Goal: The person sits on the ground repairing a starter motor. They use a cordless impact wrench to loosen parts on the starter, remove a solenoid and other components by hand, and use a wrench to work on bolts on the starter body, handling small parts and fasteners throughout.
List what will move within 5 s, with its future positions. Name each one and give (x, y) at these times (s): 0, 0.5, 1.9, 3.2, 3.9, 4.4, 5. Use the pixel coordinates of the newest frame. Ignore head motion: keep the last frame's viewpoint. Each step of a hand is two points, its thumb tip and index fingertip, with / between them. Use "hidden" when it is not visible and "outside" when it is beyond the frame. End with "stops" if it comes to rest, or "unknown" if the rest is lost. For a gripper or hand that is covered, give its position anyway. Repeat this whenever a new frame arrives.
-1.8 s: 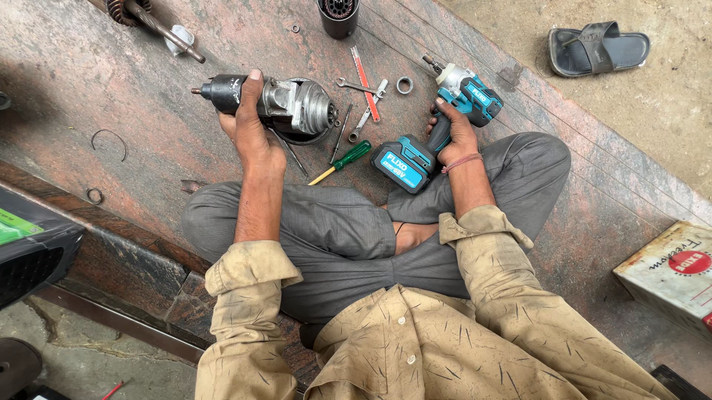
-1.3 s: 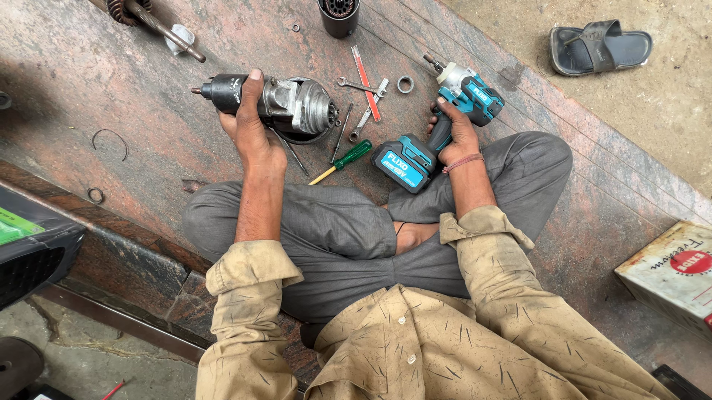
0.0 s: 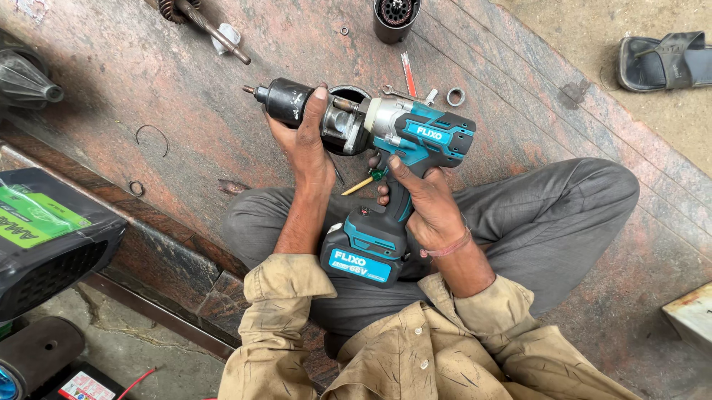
left hand: (320, 97)/(288, 87) (325, 97)/(289, 87) (328, 99)/(293, 87) (331, 99)/(296, 86) (331, 100)/(299, 91) stops

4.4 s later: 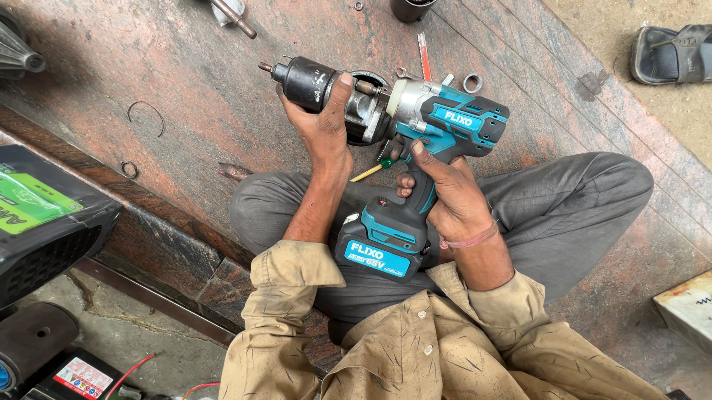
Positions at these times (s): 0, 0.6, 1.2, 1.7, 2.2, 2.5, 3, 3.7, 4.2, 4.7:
teal cordless impact wrench: (428, 166) (420, 175) (421, 179) (424, 186) (427, 206) (412, 202) (415, 202) (605, 99) (592, 90) (590, 96)
starter drive housing with black solenoid: (335, 97) (338, 96) (338, 96) (340, 97) (338, 93) (338, 93) (337, 93) (327, 96) (317, 77) (325, 53)
left hand: (347, 83)/(307, 72) (347, 84)/(303, 70) (347, 83)/(310, 72) (346, 81)/(309, 70) (345, 83)/(303, 67) (346, 83)/(307, 69) (344, 81)/(307, 69) (328, 76)/(291, 64) (316, 54)/(283, 43) (321, 13)/outside
right hand: (419, 146)/(409, 137) (414, 146)/(406, 143) (415, 147)/(405, 143) (430, 152)/(416, 148) (422, 181)/(407, 175) (407, 179)/(397, 172) (408, 178)/(394, 167) (540, 90)/(582, 62) (501, 74)/(525, 55) (481, 83)/(532, 58)

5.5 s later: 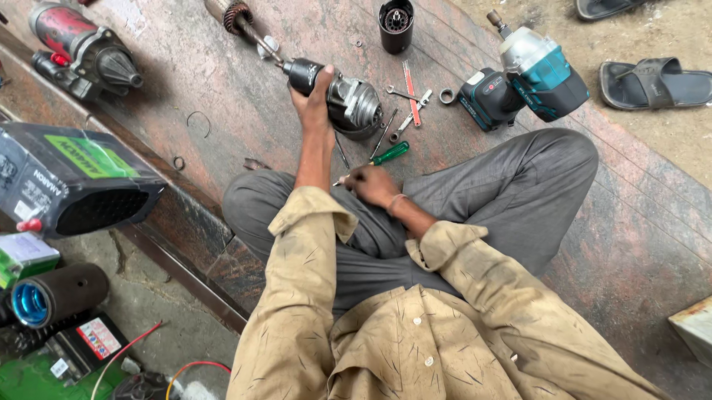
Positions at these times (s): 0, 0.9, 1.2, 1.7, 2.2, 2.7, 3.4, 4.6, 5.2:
starter drive housing with black solenoid: (333, 92) (363, 108) (363, 109) (373, 103) (379, 103) (390, 105) (388, 102) (372, 94) (372, 94)
black cylindrical motor body with silver end cap: (396, 26) (396, 26) (396, 26) (396, 26) (396, 26) (396, 26) (446, 103) (368, 171) (313, 71)
left hand: (329, 68)/(308, 63) (404, 120)/(360, 92) (363, 146)/(337, 80) (371, 150)/(351, 91) (382, 151)/(355, 89) (393, 151)/(360, 90) (390, 145)/(359, 86) (392, 183)/(359, 153) (345, 96)/(311, 44)
right hand: (343, 182)/(350, 182) (392, 133)/(392, 122) (365, 147)/(392, 100) (380, 126)/(391, 85) (395, 129)/(395, 88) (406, 48)/outside (449, 111)/(487, 95) (432, 192)/(395, 153) (412, 174)/(398, 171)

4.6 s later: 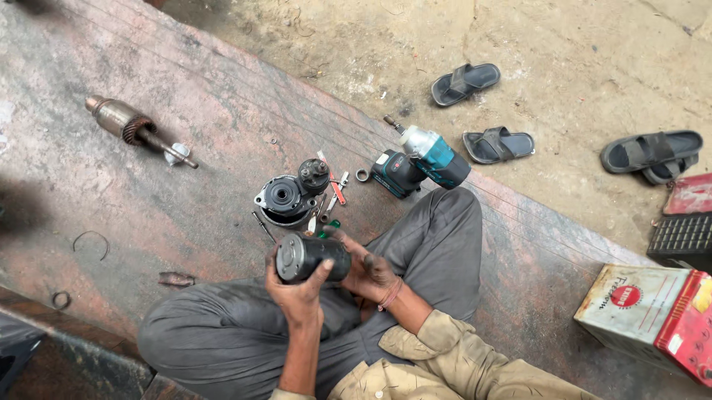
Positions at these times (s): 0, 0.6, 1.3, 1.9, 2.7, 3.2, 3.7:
black cylindrical motor body with silver end cap: (311, 259) (244, 179) (275, 187) (272, 185) (272, 192) (273, 190) hidden
left hand: (331, 262)/(292, 239) (272, 191)/(229, 149) (311, 210)/(268, 169) (305, 208)/(264, 169) (300, 211)/(271, 181) (294, 219)/(255, 164) (315, 213)/(278, 168)
right hand: (371, 262)/(326, 231) (344, 246)/(329, 246) (341, 252)/(334, 255) (340, 170)/(310, 157) (328, 155)/(298, 164) (303, 179)/(298, 155) (208, 195)/(195, 125)

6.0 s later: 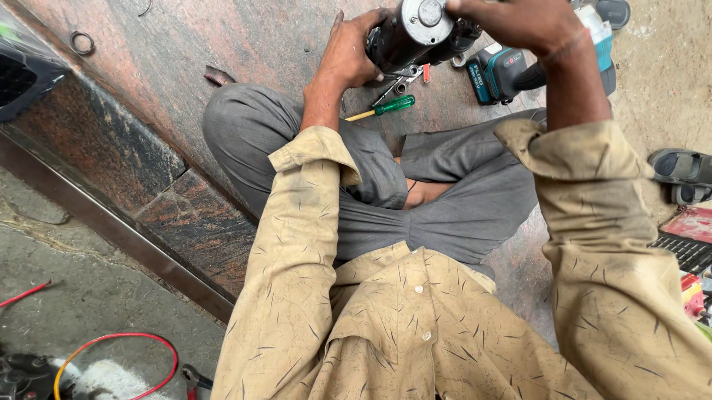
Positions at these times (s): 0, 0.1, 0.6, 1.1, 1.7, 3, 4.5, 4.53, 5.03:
starter drive housing with black solenoid: (447, 47) (449, 41) (423, 49) stops
black cylindrical motor body with silver end cap: (409, 32) (413, 29) (431, 12) (418, 28) (407, 41) (415, 32) (429, 21) stops
left hand: (381, 74)/(389, 11) (388, 81)/(392, 14) (431, 70)/outside outside/(423, 17) (434, 21)/(432, 12) (426, 47)/(422, 39) (320, 47)/(312, 22) (322, 47)/(314, 23) (345, 29)/(339, 6)
right hand: (460, 5)/(464, 8) (475, 5)/(474, 10) (465, 32)/(464, 18) (443, 46)/(445, 33) (423, 79)/(439, 41) (420, 105)/(424, 89) (439, 93)/(450, 78) (439, 95)/(450, 79) (398, 7)/outside

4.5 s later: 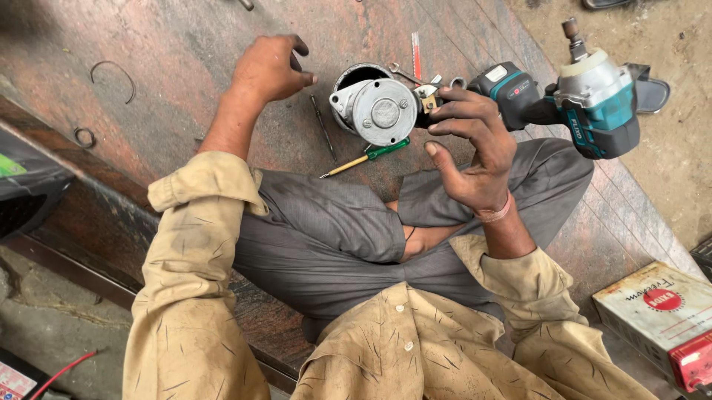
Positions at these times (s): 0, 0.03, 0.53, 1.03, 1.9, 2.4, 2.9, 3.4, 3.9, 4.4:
small metal nut: outside outside outside (382, 45) hidden hidden hidden (450, 231) (457, 183) (474, 109)
left hand: (312, 76)/(301, 49) (314, 76)/(303, 50) (333, 60)/(324, 36) (316, 65)/(310, 40) (300, 34)/(291, 7) unknown
right hand: (430, 142)/(438, 130) (430, 145)/(438, 132) (390, 21)/(380, 5) (378, 51)/(378, 44) (342, 117)/(352, 104) outside outside (433, 226)/(428, 213) (449, 186)/(450, 172) (477, 120)/(476, 108)

